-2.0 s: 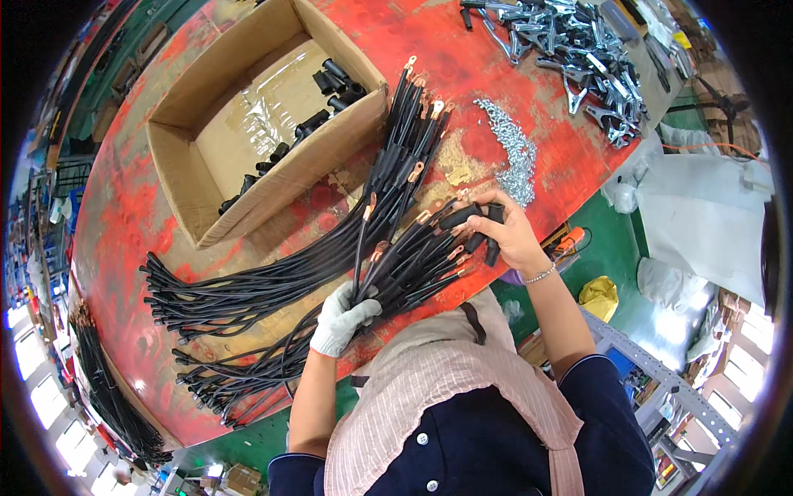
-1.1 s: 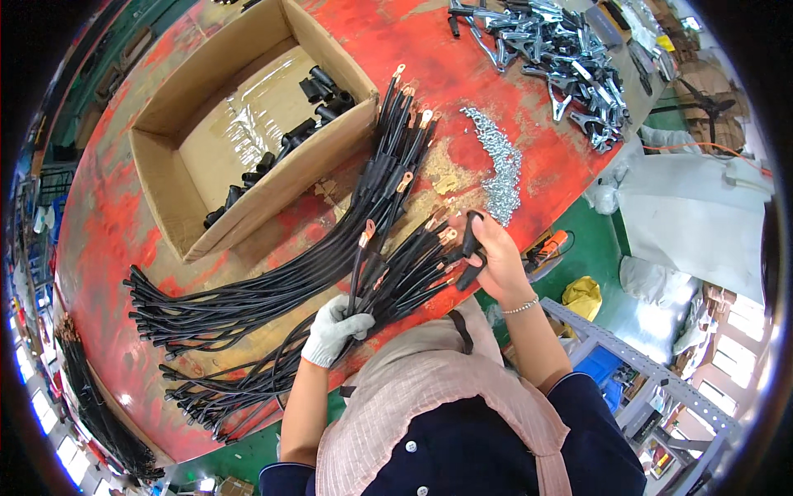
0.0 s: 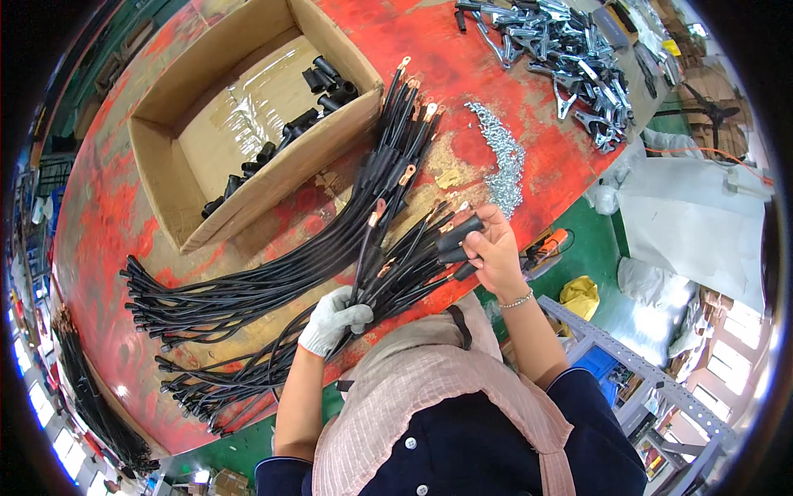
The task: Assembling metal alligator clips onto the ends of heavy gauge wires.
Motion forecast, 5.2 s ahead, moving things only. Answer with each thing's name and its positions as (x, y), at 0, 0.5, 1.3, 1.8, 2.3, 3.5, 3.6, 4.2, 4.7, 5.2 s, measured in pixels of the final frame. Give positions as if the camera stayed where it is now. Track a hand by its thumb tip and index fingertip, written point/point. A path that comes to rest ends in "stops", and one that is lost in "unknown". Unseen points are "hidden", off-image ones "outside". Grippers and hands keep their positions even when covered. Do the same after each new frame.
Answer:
handful of black rubber sleeves: (461, 244) (447, 245) (426, 245) (395, 272) (462, 254) (382, 292) (376, 289) hidden hidden hidden
loose bundle of black cables: (327, 322) (326, 327) (328, 330) (328, 330) (328, 330) (329, 333) (328, 336) (301, 330) stops
left hand: (367, 312)/(366, 304) (364, 300)/(367, 292) (366, 305)/(365, 294) (362, 302)/(363, 291) (365, 305)/(367, 291) (371, 308)/(370, 292) (370, 308)/(369, 290) (338, 399)/(340, 391) (281, 413)/(276, 392) (218, 396)/(219, 409)
right hand: (461, 237)/(468, 212) (394, 322)/(394, 302) (432, 210)/(441, 201) (383, 289)/(384, 272) (466, 233)/(462, 204) (391, 285)/(390, 268) (387, 291)/(380, 272) (369, 313)/(355, 296) (384, 314)/(346, 279) (394, 319)/(356, 282)

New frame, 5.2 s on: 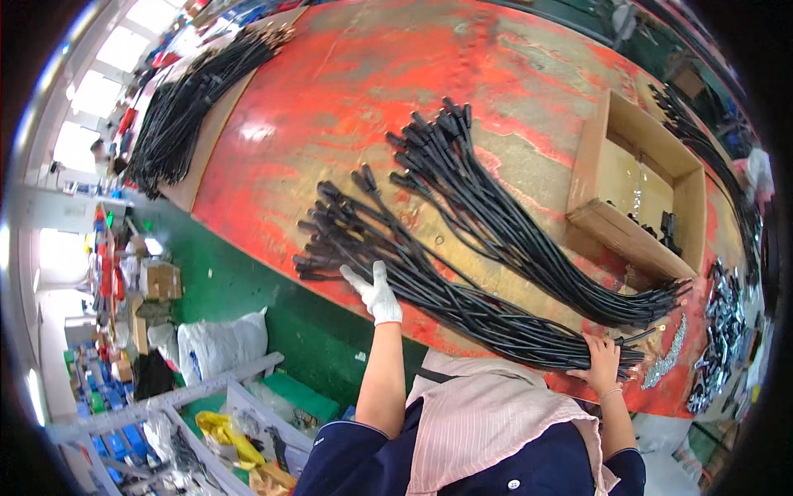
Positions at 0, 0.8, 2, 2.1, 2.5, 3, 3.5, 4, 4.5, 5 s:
open cardboard box: (642, 186) (640, 180) (259, 144) (270, 147) (304, 142) (304, 142) (304, 142) (304, 142) (304, 142) hidden
thick bundle of black cables: (520, 242) (520, 242) (520, 242) (520, 242) (520, 242) (560, 279) (559, 285) (562, 293) (567, 266) (567, 252)
left hand: (380, 263)/(346, 266) (590, 179)/(573, 168) (264, 204)/(259, 204) (253, 200)/(254, 213) (424, 207)/(407, 184) (650, 316)/(653, 271) (651, 318)/(652, 281) (648, 325)/(654, 290) (656, 325)/(663, 302) (654, 316)/(662, 294)
right hand: (570, 376)/(586, 335) (562, 373)/(584, 341) (571, 376)/(589, 338) (567, 375)/(588, 340) (584, 350)/(602, 331) (578, 334)/(585, 322) (652, 409)/(656, 405) (658, 401)/(665, 405) (667, 396)/(670, 400) (669, 395)/(672, 400)

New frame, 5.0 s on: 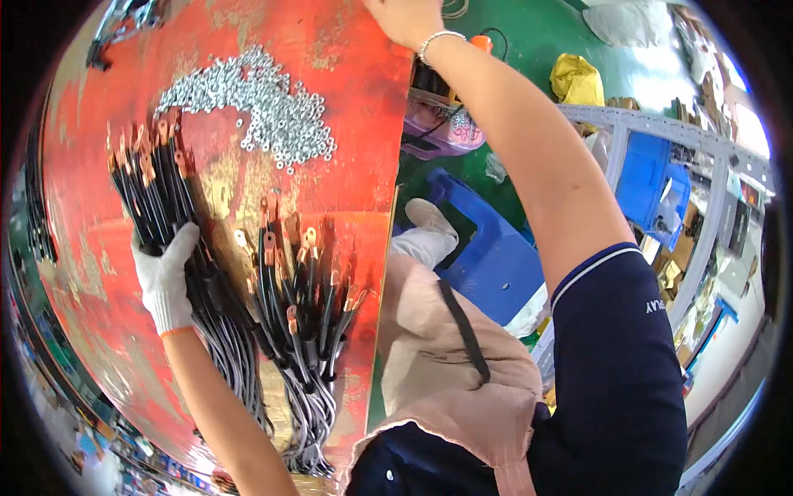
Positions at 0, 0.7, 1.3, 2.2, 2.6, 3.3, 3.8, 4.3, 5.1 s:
thick bundle of black cables: (223, 329) (223, 319) (251, 288) (231, 311) (238, 299) (226, 292) (184, 225) (217, 282) (230, 304)
left hand: (187, 225)/(157, 213) (189, 230)/(159, 211) (203, 229)/(157, 215) (199, 240)/(148, 228) (197, 229)/(151, 218) (205, 228)/(153, 217) (200, 234)/(144, 214) (202, 235)/(157, 229) (215, 234)/(159, 230)
right hand: outside outside (363, 7)/outside (360, 22)/outside (361, 12)/outside unknown

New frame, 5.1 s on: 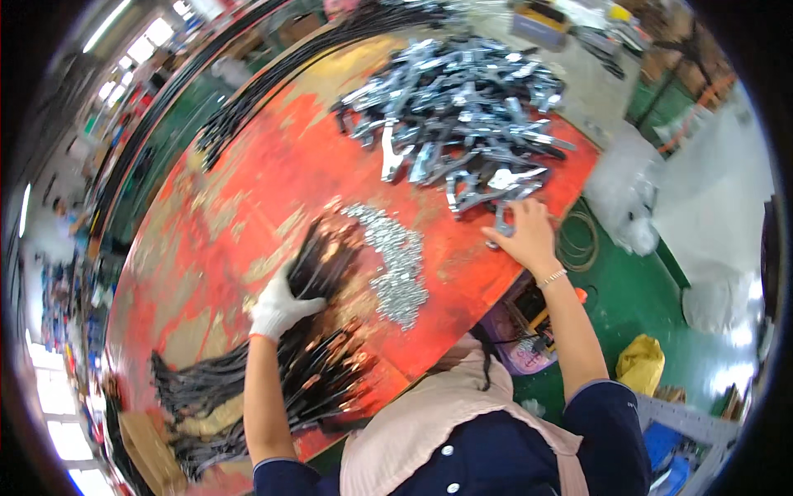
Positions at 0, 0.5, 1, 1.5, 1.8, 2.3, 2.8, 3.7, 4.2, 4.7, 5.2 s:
thick bundle of black cables: (287, 341) (267, 332) stops
metal alligator clip with black grip: (502, 226) (521, 236) (520, 248) (484, 249) (479, 255) (472, 253) (381, 184) (336, 203) (305, 170) (333, 191) (344, 192)
black cable with copper lug: hidden hidden hidden hidden hidden (301, 267) (301, 281) (299, 297) (277, 276) (298, 294) (260, 315)
left hand: (317, 305)/(290, 265) (274, 282)/(265, 259) (322, 264)/(308, 248) (288, 226)/(295, 229) (316, 241)/(322, 244) (312, 233)/(317, 235) (312, 234)/(319, 233) (315, 237)/(324, 240) (292, 203)/(301, 204) (314, 220)/(324, 219) (314, 230)/(319, 222)
right hand: (488, 231)/(507, 208) (512, 253)/(524, 241) (536, 261)/(526, 243) (487, 263)/(491, 244) (490, 266)/(494, 242) (485, 265)/(487, 239) (392, 172)/(384, 165) (312, 202)/(323, 190) (343, 180)/(344, 170) (349, 192)/(352, 189) (329, 199)/(332, 201)

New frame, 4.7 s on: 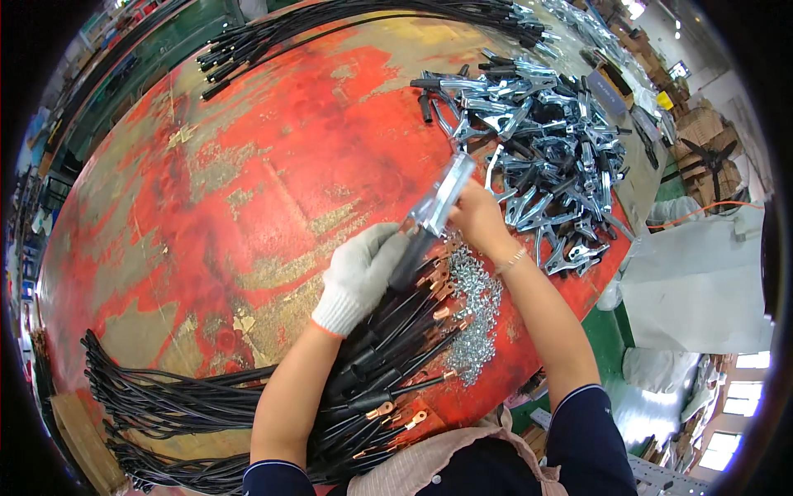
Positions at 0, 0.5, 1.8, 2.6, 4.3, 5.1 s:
metal alligator clip with black grip: (436, 208) (473, 226) (446, 192) (454, 194) (453, 198) (443, 189)
black cable with copper lug: (351, 335) (291, 361) (294, 354) stops
left hand: (401, 239)/(403, 236) (410, 260)/(408, 245) (406, 250)/(409, 228) (413, 257)/(410, 230) (408, 256)/(408, 231) (400, 255)/(403, 228)
right hand: (435, 207)/(436, 203) (445, 225)/(437, 224) (492, 277)/(497, 269) (421, 246)/(423, 232) (414, 248)/(421, 231) (439, 260)/(437, 245)

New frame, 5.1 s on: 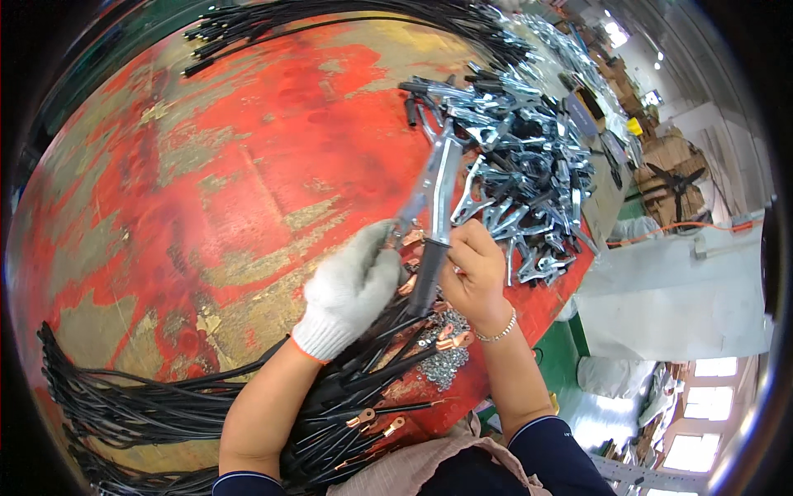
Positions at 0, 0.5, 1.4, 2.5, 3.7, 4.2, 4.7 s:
metal alligator clip with black grip: (436, 192) (309, 161) (316, 159) stops
metal alligator clip with black grip: hidden (552, 268) (520, 259) (510, 286) (501, 286) (381, 180) (389, 191)
black cable with copper lug: (270, 353) (261, 300) (273, 228) stops
black cable with copper lug: hidden hidden (376, 286) (385, 304) (392, 300) (359, 256) (353, 272)
left hand: (388, 255)/(390, 228) (303, 217)/(279, 179) (405, 270)/(407, 272) (429, 292)/(419, 289) (429, 286)/(434, 270) (378, 227)/(378, 228) (381, 234)/(379, 230)
right hand: (427, 263)/(427, 247) (540, 277)/(543, 260) (565, 231)/(534, 223) (532, 290)/(529, 249) (529, 292)/(527, 249) (448, 260)/(446, 252) (442, 254)/(437, 247)

